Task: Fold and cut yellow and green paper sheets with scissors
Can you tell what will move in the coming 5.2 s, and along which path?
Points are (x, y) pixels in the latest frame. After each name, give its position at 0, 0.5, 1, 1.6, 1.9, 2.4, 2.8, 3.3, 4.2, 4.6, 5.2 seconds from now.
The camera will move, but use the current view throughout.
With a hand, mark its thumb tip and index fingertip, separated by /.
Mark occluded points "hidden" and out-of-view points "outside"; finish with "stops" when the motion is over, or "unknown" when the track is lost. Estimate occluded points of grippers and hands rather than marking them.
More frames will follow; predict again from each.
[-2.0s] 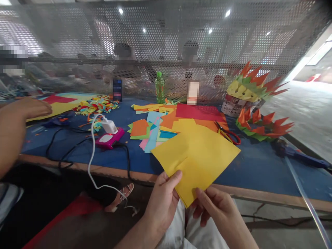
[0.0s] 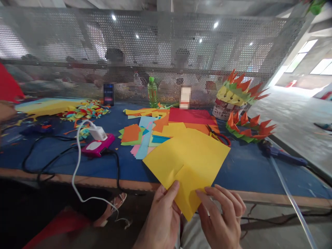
large yellow paper sheet: (188, 163) (193, 172) (189, 179) (174, 160) (178, 159) (179, 156) (180, 154) (182, 146) (180, 143) stops
small yellow paper square: (188, 191) (201, 208) (200, 215) (191, 186) (194, 182) (198, 183) (198, 180) (201, 167) hidden hidden hidden
left hand: (182, 178)/(176, 168) (171, 172)/(171, 158) (174, 161)/(179, 153) (158, 158)/(158, 144) (158, 147)/(155, 136) (185, 201)/(195, 175) (176, 184)/(191, 175) unknown
right hand: (203, 199)/(198, 194) (218, 214)/(207, 212) (217, 230)/(204, 224) (202, 184)/(199, 190) (207, 181)/(202, 185) (209, 179)/(203, 184) (213, 180)/(206, 183) (207, 170)/(206, 171) (205, 157)/(209, 162) (205, 156)/(205, 159) (206, 159)/(206, 152)

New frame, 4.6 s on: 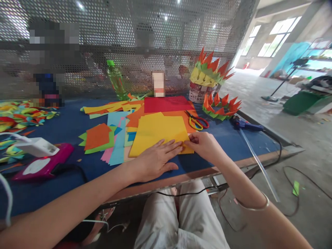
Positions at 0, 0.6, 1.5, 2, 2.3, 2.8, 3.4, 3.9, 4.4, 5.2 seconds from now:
left hand: (177, 166)/(185, 149) (179, 166)/(184, 148) (180, 168)/(182, 149) (170, 150)/(172, 139) (167, 148)/(169, 137) (175, 165)/(181, 148) (176, 167)/(182, 148) (177, 171)/(179, 150) (173, 181)/(176, 151) (132, 188)/(138, 159)
right hand: (187, 142)/(188, 145) (189, 144)/(188, 138) (190, 145)/(182, 138) (189, 147)/(179, 144) (188, 148)/(179, 144) (188, 148)/(178, 144) (183, 149)/(178, 146) stops

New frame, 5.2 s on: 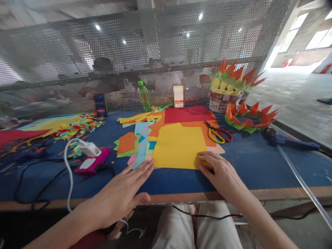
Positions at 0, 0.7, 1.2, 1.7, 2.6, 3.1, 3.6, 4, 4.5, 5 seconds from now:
large yellow paper sheet: (180, 147) (179, 146) (181, 147) (181, 148) (177, 164) stops
small yellow paper square: hidden hidden hidden hidden (200, 187) (200, 188) (200, 188) (196, 194) (213, 184) (234, 159)
left hand: (149, 196)/(157, 168) (198, 201)/(195, 168) (167, 198)/(172, 165) (163, 194)/(169, 167) unknown
right hand: (201, 164)/(197, 160) (201, 164)/(197, 159) (213, 164)/(207, 154) (198, 156)/(197, 143) (216, 195)/(207, 195) (210, 207)/(199, 196) (210, 208)/(200, 196) (206, 215)/(197, 207) (238, 201)/(223, 190) (237, 178)/(232, 161)

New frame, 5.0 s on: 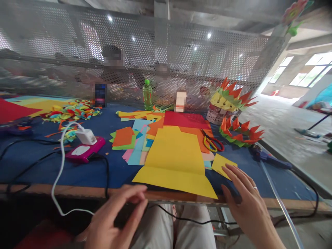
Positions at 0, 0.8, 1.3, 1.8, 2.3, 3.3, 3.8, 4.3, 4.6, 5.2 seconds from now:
large yellow paper sheet: (175, 165) (175, 152) (174, 151) (179, 161) (171, 172) (172, 167) (170, 167) (173, 162) (175, 153) (173, 153)
left hand: (139, 195)/(137, 184) (164, 178)/(172, 162) (160, 169)/(168, 157) (151, 157)/(157, 157) (166, 144)/(152, 146) (160, 168)/(165, 145) (166, 156)/(168, 144) (165, 152)/(164, 148) (168, 146)/(167, 140) (175, 135)/(172, 141)
right hand: (224, 184)/(222, 167) (192, 180)/(188, 169) (192, 170)/(187, 159) (212, 162)/(206, 156) (195, 145)/(196, 137) (191, 160)/(185, 157) (184, 171)/(182, 165) (191, 151)/(194, 139) (192, 143)/(191, 141) (186, 134)/(186, 132)

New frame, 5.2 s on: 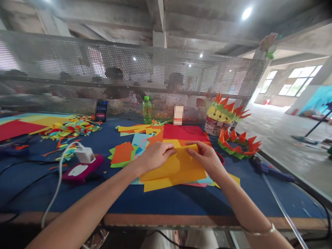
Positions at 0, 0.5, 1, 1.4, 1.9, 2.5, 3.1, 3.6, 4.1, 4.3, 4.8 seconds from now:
large yellow paper sheet: (174, 169) (172, 171) (170, 171) (168, 174) (167, 174) (167, 176) (166, 177) (165, 181) (163, 180) stops
left hand: (176, 150)/(173, 157) (172, 153)/(174, 153) (172, 154)/(172, 156) (178, 154)/(178, 156) (176, 153)/(177, 156) (176, 155)/(180, 156) (176, 157)/(179, 160) (177, 161)/(178, 165) (176, 160)/(176, 164) (175, 160)/(175, 165) (173, 159)/(171, 168)
right hand: (186, 150)/(186, 147) (184, 149)/(185, 154) (183, 152)/(183, 154) (182, 154)/(183, 157) (186, 153)/(184, 153) (185, 153)/(184, 156) (182, 154)/(183, 155) (177, 159)/(180, 159) (180, 157)/(179, 159) (180, 157)/(183, 160) (183, 155)/(182, 156)

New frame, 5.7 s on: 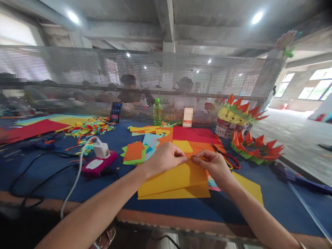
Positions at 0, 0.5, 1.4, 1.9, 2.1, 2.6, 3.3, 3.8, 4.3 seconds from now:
large yellow paper sheet: (174, 180) (180, 171) (185, 176) (186, 176) (189, 173) (190, 172) (196, 173) stops
left hand: (187, 160)/(184, 165) (181, 154)/(181, 157) (186, 157)/(185, 159) (182, 156)/(184, 157) (178, 153)/(179, 154) (182, 155)/(179, 155) (184, 154)/(182, 156) (179, 149)/(176, 151) (177, 150)/(174, 152)
right hand: (191, 158)/(192, 159) (197, 152)/(198, 156) (192, 156)/(193, 159) (194, 155)/(194, 159) (196, 154)/(196, 158) (197, 154)/(196, 156) (195, 154)/(196, 159) (197, 153)/(198, 158) (196, 153)/(197, 156)

